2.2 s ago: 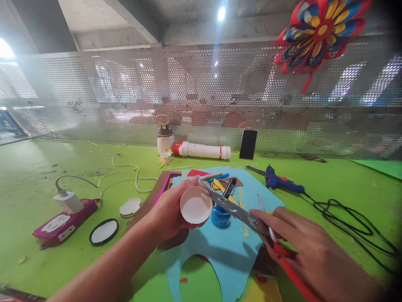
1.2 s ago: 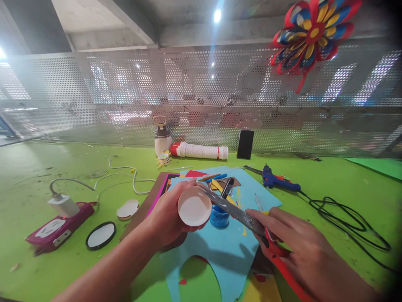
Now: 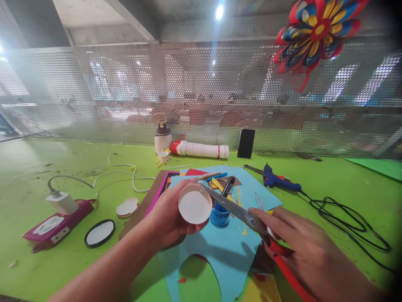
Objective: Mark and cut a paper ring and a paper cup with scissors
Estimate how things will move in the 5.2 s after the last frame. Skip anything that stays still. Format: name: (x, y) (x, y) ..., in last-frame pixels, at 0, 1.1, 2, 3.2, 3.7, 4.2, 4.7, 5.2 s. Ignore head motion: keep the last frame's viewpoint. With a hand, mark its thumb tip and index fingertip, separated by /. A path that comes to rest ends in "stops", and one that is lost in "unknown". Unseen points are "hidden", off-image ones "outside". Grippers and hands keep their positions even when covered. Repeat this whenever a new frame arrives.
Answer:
white paper cup base with red trim: (195, 204) (195, 204) (194, 205) (191, 202) (203, 185) stops
large scissors with red and yellow handles: (259, 226) (259, 225) (261, 225) (274, 217) (272, 230) (267, 234) stops
left hand: (197, 179)/(207, 202) (201, 181)/(204, 208) (199, 181)/(200, 212) (197, 179)/(203, 206) (197, 175)/(207, 170) (197, 174)/(208, 169) (199, 174)/(214, 172) (201, 176)/(214, 172)
right hand: (271, 233)/(250, 214) (274, 233)/(252, 215) (279, 232)/(255, 215) (275, 226)/(260, 212) (272, 243)/(253, 236) (271, 250)/(254, 251) (267, 246)/(262, 257) (264, 250)/(254, 260)

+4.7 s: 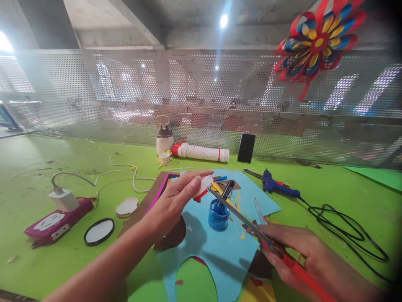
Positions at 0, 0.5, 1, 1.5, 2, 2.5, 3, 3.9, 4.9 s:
white paper cup base with red trim: (203, 187) (204, 187) (204, 187) (204, 189) (205, 191) (202, 189) (205, 185) (211, 197) (218, 214)
large scissors with red and yellow handles: (264, 238) (263, 239) (264, 240) (264, 241) (267, 242) (268, 235) (276, 222) (235, 244) (231, 252)
left hand: (200, 176)/(215, 175) (202, 178)/(215, 175) (201, 178)/(213, 176) (204, 179)/(217, 177) (200, 180)/(216, 182) (196, 177)/(214, 181) (204, 179)/(210, 176) (211, 191)/(222, 183) (219, 201)/(232, 203)
right hand: (264, 250)/(260, 261) (262, 254)/(251, 264) (264, 253)/(254, 264) (263, 257)/(252, 267) (262, 269)/(252, 274) (277, 258)/(261, 245) (262, 234)/(253, 220) (251, 255)/(242, 247) (232, 214)/(229, 226)

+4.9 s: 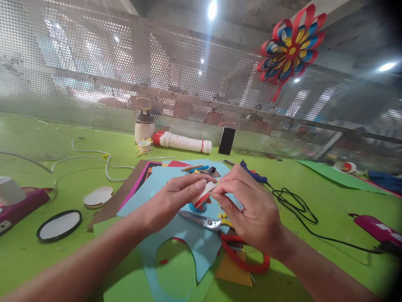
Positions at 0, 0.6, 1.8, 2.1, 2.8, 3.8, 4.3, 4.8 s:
white paper cup base with red trim: (205, 194) hidden (199, 178) (192, 169) (178, 153) (186, 160) stops
large scissors with red and yellow handles: (215, 225) (215, 225) (214, 225) (218, 229) (228, 204) (230, 200) (232, 200) (233, 200)
right hand: (218, 192)/(215, 203) (221, 189)/(222, 202) (239, 244)/(218, 226) (232, 235)/(222, 231) (230, 216)/(220, 199) (244, 211)/(228, 194) (255, 210)/(231, 192) (255, 213)/(230, 194)

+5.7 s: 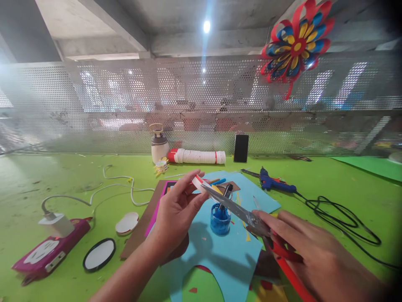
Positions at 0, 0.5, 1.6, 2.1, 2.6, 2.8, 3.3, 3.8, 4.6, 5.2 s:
white paper cup base with red trim: (200, 184) (201, 185) (198, 185) (197, 185) (195, 190) (197, 196) (193, 204) (195, 208) (202, 212) (203, 211)
large scissors with red and yellow handles: (258, 225) (259, 225) (267, 220) (268, 219) (265, 218) (262, 215) (261, 213) (262, 218) (264, 225) (262, 226)
left hand: (207, 193)/(202, 173) (208, 194)/(204, 173) (206, 191)/(200, 174) (200, 186)/(194, 174) (191, 185)/(199, 178) (191, 182)/(207, 182) (192, 179)/(206, 205) (194, 184)/(207, 205) (202, 191)/(211, 207) (204, 193)/(213, 208)
right hand: (280, 238)/(256, 218) (276, 237)/(256, 217) (289, 231)/(265, 212) (277, 236)/(259, 214) (272, 230)/(256, 210) (277, 228)/(257, 208) (277, 222)/(256, 203) (275, 229)/(254, 210) (277, 236)/(255, 217) (276, 238)/(252, 218)

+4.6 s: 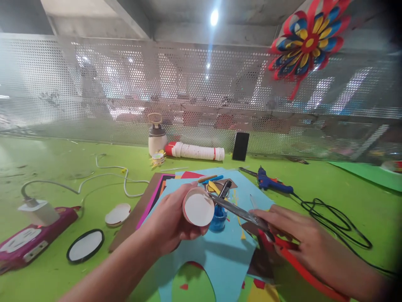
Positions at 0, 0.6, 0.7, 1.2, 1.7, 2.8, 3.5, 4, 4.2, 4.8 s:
left hand: (199, 186)/(208, 203) (202, 188)/(210, 203) (202, 188)/(211, 204) (200, 186)/(211, 205) (198, 186)/(210, 206) (200, 187)/(208, 212) (201, 188)/(210, 210) (200, 187)/(210, 212) (200, 187)/(210, 211) (200, 188)/(216, 213)

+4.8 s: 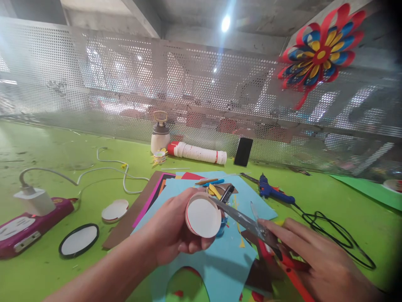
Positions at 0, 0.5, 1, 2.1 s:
white paper cup base with red trim: (203, 216) (203, 205) (217, 197) (201, 188)
large scissors with red and yellow handles: (265, 236) (273, 224) (273, 225) (258, 239)
left hand: (204, 190)/(219, 218) (202, 186)/(218, 202) (226, 206)/(221, 182) (211, 200)/(203, 173)
right hand: (282, 248)/(259, 228) (278, 239)/(266, 218) (279, 243)/(265, 220) (279, 261)/(255, 228)

